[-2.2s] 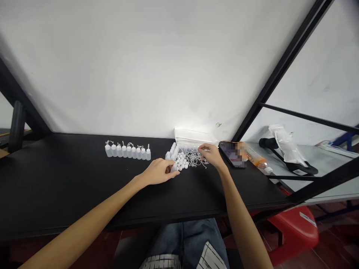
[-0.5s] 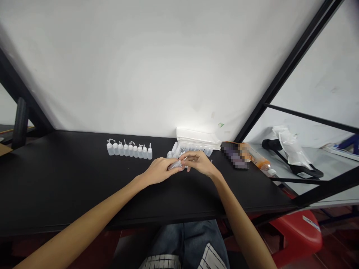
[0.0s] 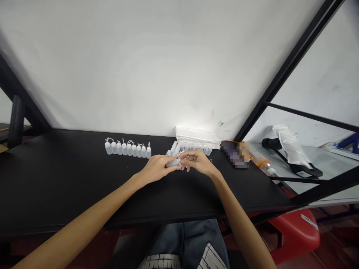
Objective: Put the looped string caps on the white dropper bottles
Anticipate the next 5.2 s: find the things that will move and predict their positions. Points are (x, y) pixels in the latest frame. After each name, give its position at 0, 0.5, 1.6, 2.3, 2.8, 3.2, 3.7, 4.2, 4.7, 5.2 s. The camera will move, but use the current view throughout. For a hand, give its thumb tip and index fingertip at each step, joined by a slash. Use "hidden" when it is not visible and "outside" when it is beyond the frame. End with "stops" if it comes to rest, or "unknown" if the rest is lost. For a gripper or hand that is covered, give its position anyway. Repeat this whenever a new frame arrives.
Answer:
translucent white dropper bottle: (174, 163) (173, 163) (175, 161) (175, 159) (176, 158) (176, 158) (176, 159) (179, 156) (180, 154) (181, 153)
white looped string cap: (181, 160) (181, 161) (182, 158) (184, 157) (184, 156) (185, 157) (183, 157) (185, 153) (185, 151) (186, 149)
left hand: (180, 166)/(179, 165) (179, 166)/(178, 165) (176, 163)/(178, 162) (177, 161)/(179, 157) (178, 160)/(180, 156) (177, 160)/(181, 155) (177, 161)/(181, 156) (177, 156)/(184, 152) (184, 146)/(188, 146) (180, 145)/(183, 152)
right hand: (180, 162)/(177, 160) (181, 161)/(176, 160) (181, 160)/(177, 158) (182, 159)/(179, 156) (183, 157)/(180, 156) (182, 161)/(179, 157) (183, 161)/(180, 157) (187, 155)/(183, 152) (191, 144)/(185, 147) (185, 151)/(182, 157)

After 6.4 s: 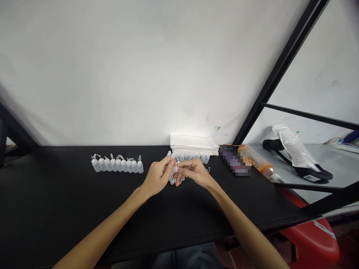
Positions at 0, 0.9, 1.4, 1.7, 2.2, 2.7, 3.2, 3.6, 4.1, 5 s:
white nozzle cap: hidden hidden hidden hidden hidden hidden (182, 180) (183, 164) (180, 167) (178, 166)
left hand: (172, 162)/(174, 168) (172, 163)/(172, 169) (171, 166)/(173, 172) (173, 167)/(174, 172) (173, 164)/(177, 158) (176, 165)/(171, 163) (170, 166)/(172, 168) (175, 168)/(177, 163) stops
right hand: (176, 170)/(173, 174) (175, 172)/(172, 177) (175, 172)/(171, 177) (175, 171)/(172, 175) (185, 160)/(182, 159) (183, 175)/(182, 175) (183, 179)/(180, 180) (186, 164)/(184, 163) (183, 166)/(180, 165) (180, 169)/(177, 165)

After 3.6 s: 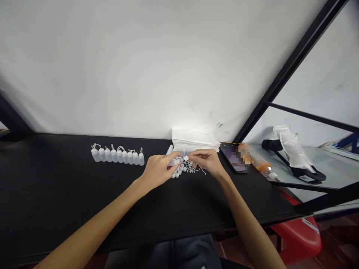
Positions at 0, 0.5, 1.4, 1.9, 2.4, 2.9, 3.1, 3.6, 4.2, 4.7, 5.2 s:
white nozzle cap: (186, 158) (183, 161) stops
right hand: (189, 158)/(187, 158) (186, 160)/(184, 159) (184, 163)/(180, 159) (184, 162)/(181, 159) (185, 163)/(182, 159) (185, 163)/(181, 158) (184, 162)/(181, 161) (182, 158)/(185, 165) (182, 162)/(182, 165) (182, 162)/(180, 158) (183, 161)/(183, 171)

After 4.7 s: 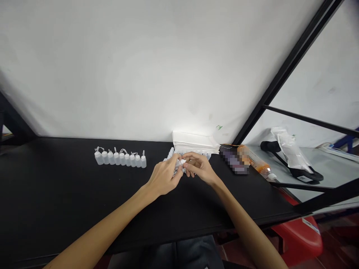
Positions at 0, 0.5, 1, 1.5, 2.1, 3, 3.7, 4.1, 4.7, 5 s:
translucent white dropper bottle: (178, 165) (178, 167) (178, 166) (179, 170) (178, 165) (176, 169) (182, 174) (178, 167) (172, 157) (172, 157)
white nozzle cap: (183, 161) (183, 164) (182, 164) (183, 168) (181, 165) hidden hidden hidden (175, 150) (174, 150)
left hand: (180, 167)/(181, 163) (180, 168)/(181, 165) (180, 167)/(181, 165) (181, 171)/(185, 164) (176, 165)/(181, 162) (173, 163)/(176, 168) (175, 165)/(177, 172) (172, 161)/(174, 167) (177, 150)/(179, 155) (178, 150)/(180, 155)
right hand: (184, 164)/(181, 160) (184, 163)/(184, 173) (184, 166)/(184, 169) (184, 166)/(187, 171) (183, 170)/(181, 168) (178, 171)/(182, 178) (181, 166)/(182, 176) (179, 167)/(182, 175) (179, 163)/(178, 167) (183, 159)/(182, 161)

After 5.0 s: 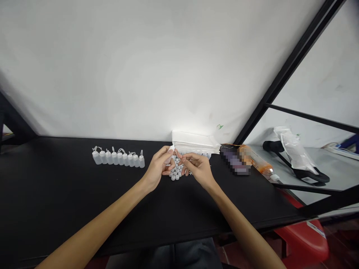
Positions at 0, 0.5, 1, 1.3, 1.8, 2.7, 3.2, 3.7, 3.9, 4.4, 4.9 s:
translucent white dropper bottle: (169, 157) (169, 158) (169, 158) (170, 159) (170, 161) (171, 161) (170, 164) (166, 157) (152, 144) (144, 160) (143, 163)
white looped string cap: (177, 154) (180, 154) (181, 154) (182, 156) (181, 158) (181, 157) (179, 160) (176, 154) (164, 145) (149, 152) hidden
white nozzle cap: (172, 149) (173, 154) (174, 155) (176, 157) (178, 160) (178, 160) (175, 163) (172, 155) (159, 143) (147, 156) (145, 159)
left hand: (175, 149)/(178, 155) (176, 156)/(175, 161) (177, 158)/(175, 162) (178, 158)/(179, 162) (180, 159)/(180, 166) (179, 159)/(180, 166) (176, 165)/(175, 169) (172, 156)/(174, 159) (158, 143)/(163, 143) (123, 138)/(129, 139) (125, 137)/(129, 140)
right hand: (181, 159)/(180, 160) (188, 154)/(184, 153) (190, 154)/(188, 152) (189, 153)/(188, 156) (186, 156)/(184, 159) (185, 157)/(182, 160) (181, 163)/(179, 167) (177, 154)/(174, 156) (166, 141)/(165, 143) (152, 151)/(149, 155) (148, 154)/(146, 157)

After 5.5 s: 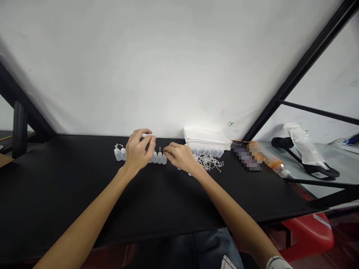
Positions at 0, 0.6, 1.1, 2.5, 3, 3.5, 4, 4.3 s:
translucent white dropper bottle: hidden hidden (181, 162) (185, 173) (184, 171) (183, 168) stops
white looped string cap: hidden hidden hidden (215, 154) (195, 163) (193, 161) (192, 168) (191, 166)
left hand: (153, 138)/(155, 141) (182, 165)/(186, 161) (179, 164)/(183, 161) (190, 175)/(186, 178) (191, 172)/(190, 172) (188, 169)/(185, 168) (187, 167)/(185, 168) (185, 165)/(183, 171)
right hand: (166, 151)/(163, 151) (200, 139)/(197, 137) (208, 147)/(212, 151) (214, 156)/(213, 158) (192, 166)/(189, 167) (191, 163)/(186, 165) stops

